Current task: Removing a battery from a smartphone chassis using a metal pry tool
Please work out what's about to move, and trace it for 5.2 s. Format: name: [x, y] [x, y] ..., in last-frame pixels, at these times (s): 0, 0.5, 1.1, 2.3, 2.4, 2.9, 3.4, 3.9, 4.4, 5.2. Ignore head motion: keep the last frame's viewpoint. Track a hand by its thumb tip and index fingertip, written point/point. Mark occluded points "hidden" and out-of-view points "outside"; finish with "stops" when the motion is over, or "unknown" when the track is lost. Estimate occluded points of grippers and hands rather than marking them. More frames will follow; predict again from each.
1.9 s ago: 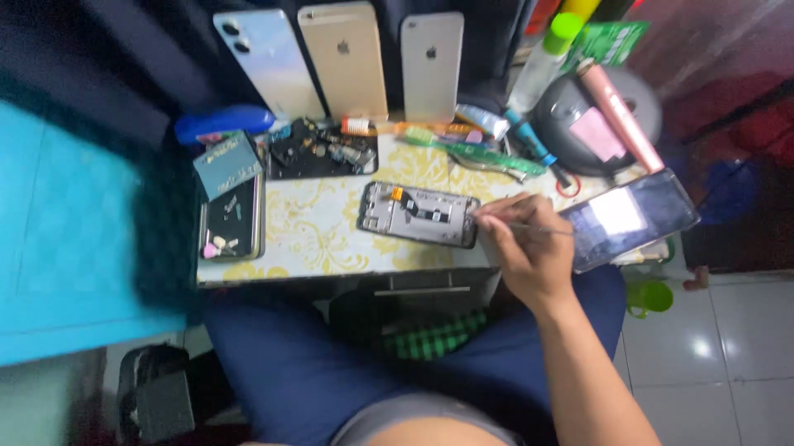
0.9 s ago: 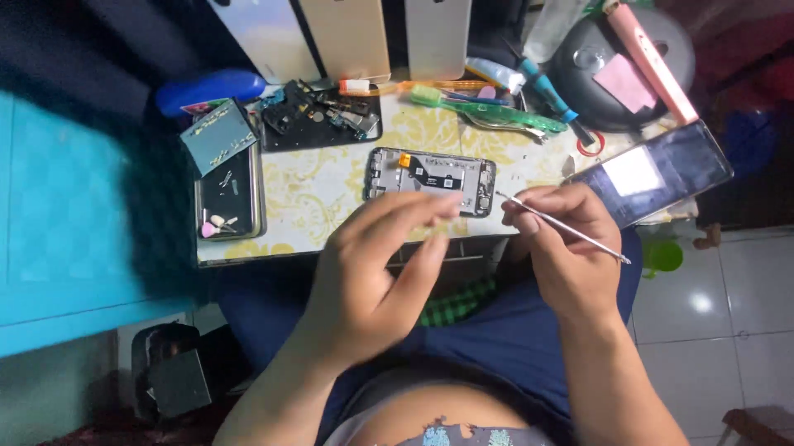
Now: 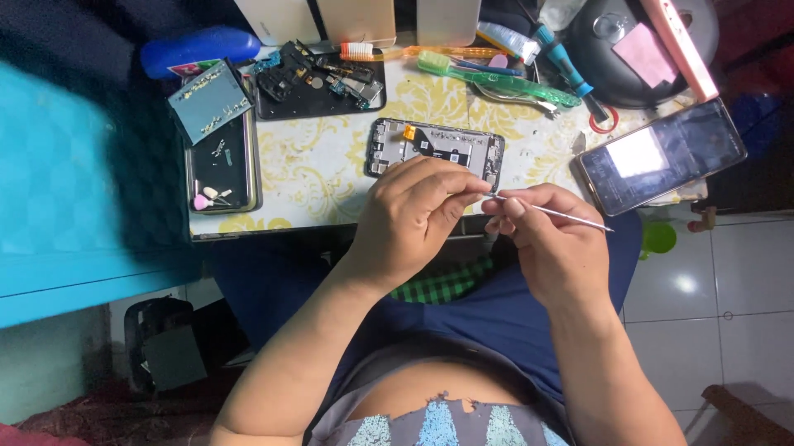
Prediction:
thin metal pry tool: [551, 212] [540, 222] [523, 179] [522, 176] [522, 179] [519, 181] [522, 177] [525, 182] [519, 177] [547, 174]
left hand: [479, 188]/[482, 186] [467, 188]/[464, 187] [445, 184]/[439, 150] [446, 184]/[445, 155] [445, 185]/[446, 154] [447, 185]/[445, 156] [446, 184]/[445, 155] [445, 185]/[443, 156] [446, 185]/[444, 158] [448, 188]/[453, 153]
right hand: [507, 204]/[501, 197] [486, 205]/[493, 201] [475, 176]/[479, 176] [473, 172]/[483, 175] [473, 172]/[482, 174] [472, 172]/[481, 177] [477, 169]/[483, 174] [477, 173]/[477, 173] [478, 166]/[475, 171] [503, 159]/[499, 160]

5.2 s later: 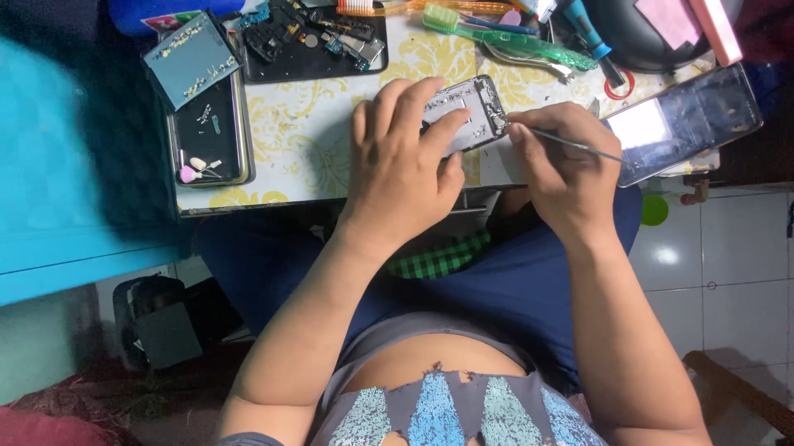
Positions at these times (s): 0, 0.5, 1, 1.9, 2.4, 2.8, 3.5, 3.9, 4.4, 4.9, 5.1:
thin metal pry tool: [563, 140] [594, 151] [718, 200] [652, 223] [558, 161] [534, 154] [523, 159] [524, 162] [532, 162] [529, 155] [532, 166]
left hand: [456, 156]/[462, 117] [516, 122]/[538, 120] [573, 130]/[551, 129] [622, 179]/[596, 194] unknown
right hand: [517, 124]/[512, 125] [534, 139]/[542, 139] [668, 198]/[648, 201] [592, 211]/[595, 204] [513, 138]/[526, 142] [504, 129]/[503, 132] [496, 137]/[505, 146] [495, 138]/[501, 147] [500, 142]/[503, 154] [500, 136]/[500, 145] [496, 146]/[511, 163]

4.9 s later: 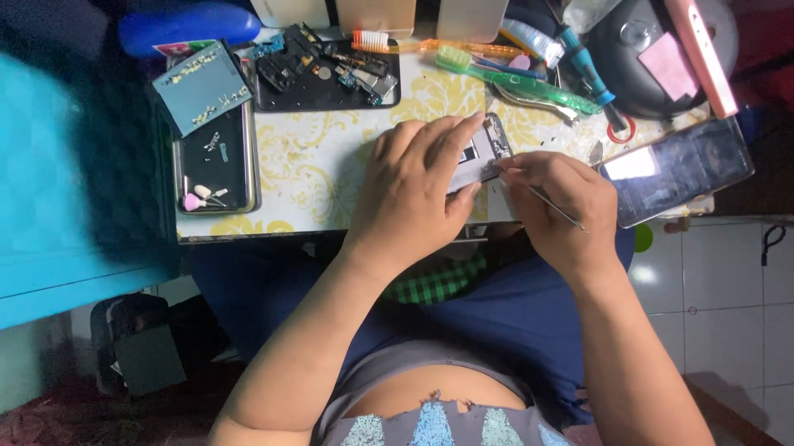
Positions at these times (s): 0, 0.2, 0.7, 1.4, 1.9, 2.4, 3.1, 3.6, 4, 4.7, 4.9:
thin metal pry tool: [541, 197] [544, 207] [542, 198] [545, 204] [545, 201] [532, 207] [533, 204] [538, 210] [564, 189] [585, 185] [589, 187]
left hand: [471, 184]/[479, 115] [470, 185]/[478, 118] [471, 185]/[482, 121] [474, 186]/[483, 122] [473, 187]/[485, 117] [474, 186]/[485, 115] [473, 187]/[485, 116] [472, 188]/[472, 164] [473, 183]/[493, 170] [467, 189]/[502, 165] [475, 185]/[491, 171]
right hand: [512, 176]/[511, 185] [508, 186]/[523, 203] [516, 177]/[515, 187] [512, 184]/[519, 196] [516, 183]/[514, 191] [510, 184]/[502, 197] [505, 183]/[503, 193] [506, 185]/[513, 202] [528, 169]/[535, 176] [545, 162]/[562, 167] [549, 162]/[564, 167]

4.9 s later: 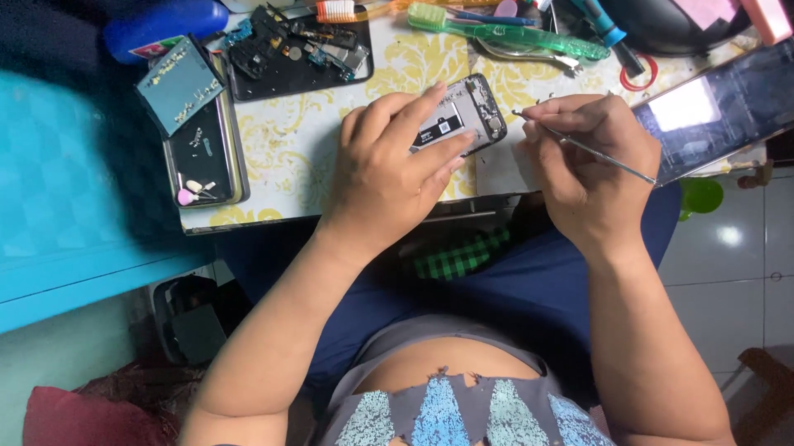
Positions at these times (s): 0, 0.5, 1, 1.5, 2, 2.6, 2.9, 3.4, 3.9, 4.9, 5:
thin metal pry tool: [584, 147] [568, 161] [559, 173] [514, 175] [524, 178] [524, 177] [528, 176] [516, 177] [560, 164] [557, 157] [530, 161]
left hand: [457, 154]/[471, 138] [458, 155]/[477, 135] [455, 155]/[481, 134] [459, 159]/[455, 91] [460, 159]/[456, 94] [459, 159]/[458, 96] [459, 160]/[458, 93] [459, 160]/[457, 98] [455, 157]/[462, 143] [448, 157]/[460, 137] [452, 154]/[472, 139]
right hand: [537, 122]/[554, 126] [534, 139]/[534, 136] [528, 156]/[537, 157] [490, 159]/[493, 165] [496, 156]/[506, 168] [493, 155]/[505, 165] [500, 151]/[510, 161] [486, 157]/[500, 164] [526, 140]/[544, 149] [557, 164]/[566, 146] [545, 163]/[546, 170]

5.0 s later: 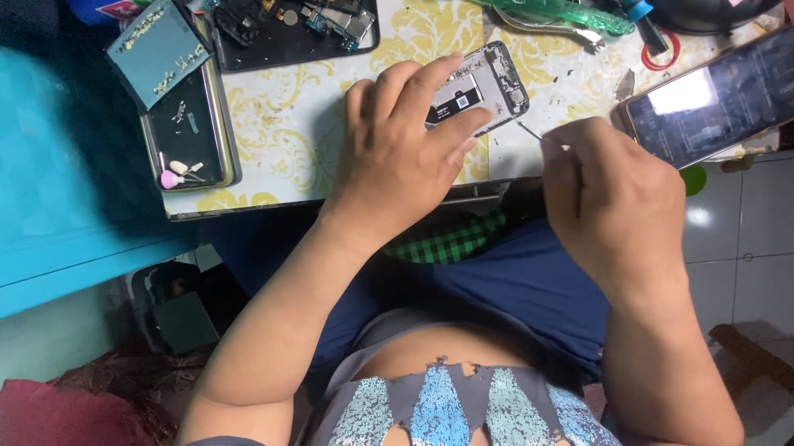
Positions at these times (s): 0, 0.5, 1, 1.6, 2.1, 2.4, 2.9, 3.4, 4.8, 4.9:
thin metal pry tool: [546, 141] [512, 130] [510, 125] [510, 124] [506, 122] [509, 123] [521, 116] [587, 112] [562, 137] [561, 137]
opened smartphone chassis: [458, 100] [464, 100] [457, 101] [457, 100] [458, 100] [458, 100] [460, 98] [459, 91] [439, 100] [436, 100]
left hand: [463, 134]/[487, 117] [473, 137]/[471, 117] [466, 133]/[488, 125] [464, 134]/[486, 132] [468, 134]/[480, 132] [469, 132]/[478, 133] [470, 132]/[480, 131] [459, 148]/[504, 102] [503, 126]/[504, 109] [506, 120]/[509, 112]
right hand: [562, 144]/[562, 152] [533, 128]/[538, 157] [534, 126]/[545, 153] [534, 126]/[548, 154] [526, 127]/[547, 157] [533, 127]/[554, 165] [545, 120]/[555, 148] [587, 125]/[577, 148] [567, 149]/[539, 125] [568, 151]/[542, 126]

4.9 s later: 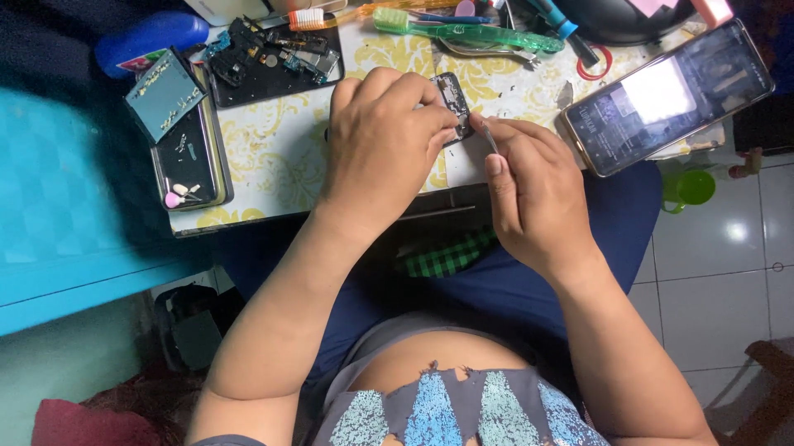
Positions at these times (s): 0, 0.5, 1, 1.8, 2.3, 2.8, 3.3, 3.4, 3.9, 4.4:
thin metal pry tool: [491, 142] [492, 147] [567, 230] [562, 201] [476, 243] [497, 168] [487, 171] [490, 167] [488, 163] [515, 162]
left hand: [455, 133]/[453, 126] [454, 103]/[441, 112] [506, 94]/[497, 83] [554, 76]/[471, 116] [463, 227]/[470, 234] [418, 156]/[391, 118] [414, 150]/[395, 83] [412, 151]/[395, 84] [412, 153]/[397, 94] [439, 157]/[429, 127]
right hand: [494, 154]/[477, 135] [496, 156]/[480, 143] [569, 241]/[544, 256] [566, 217]/[544, 243] [466, 267]/[467, 265] [469, 148]/[467, 144] [459, 151]/[468, 158] [462, 148]/[466, 151] [463, 148]/[469, 153] [482, 153]/[488, 156]

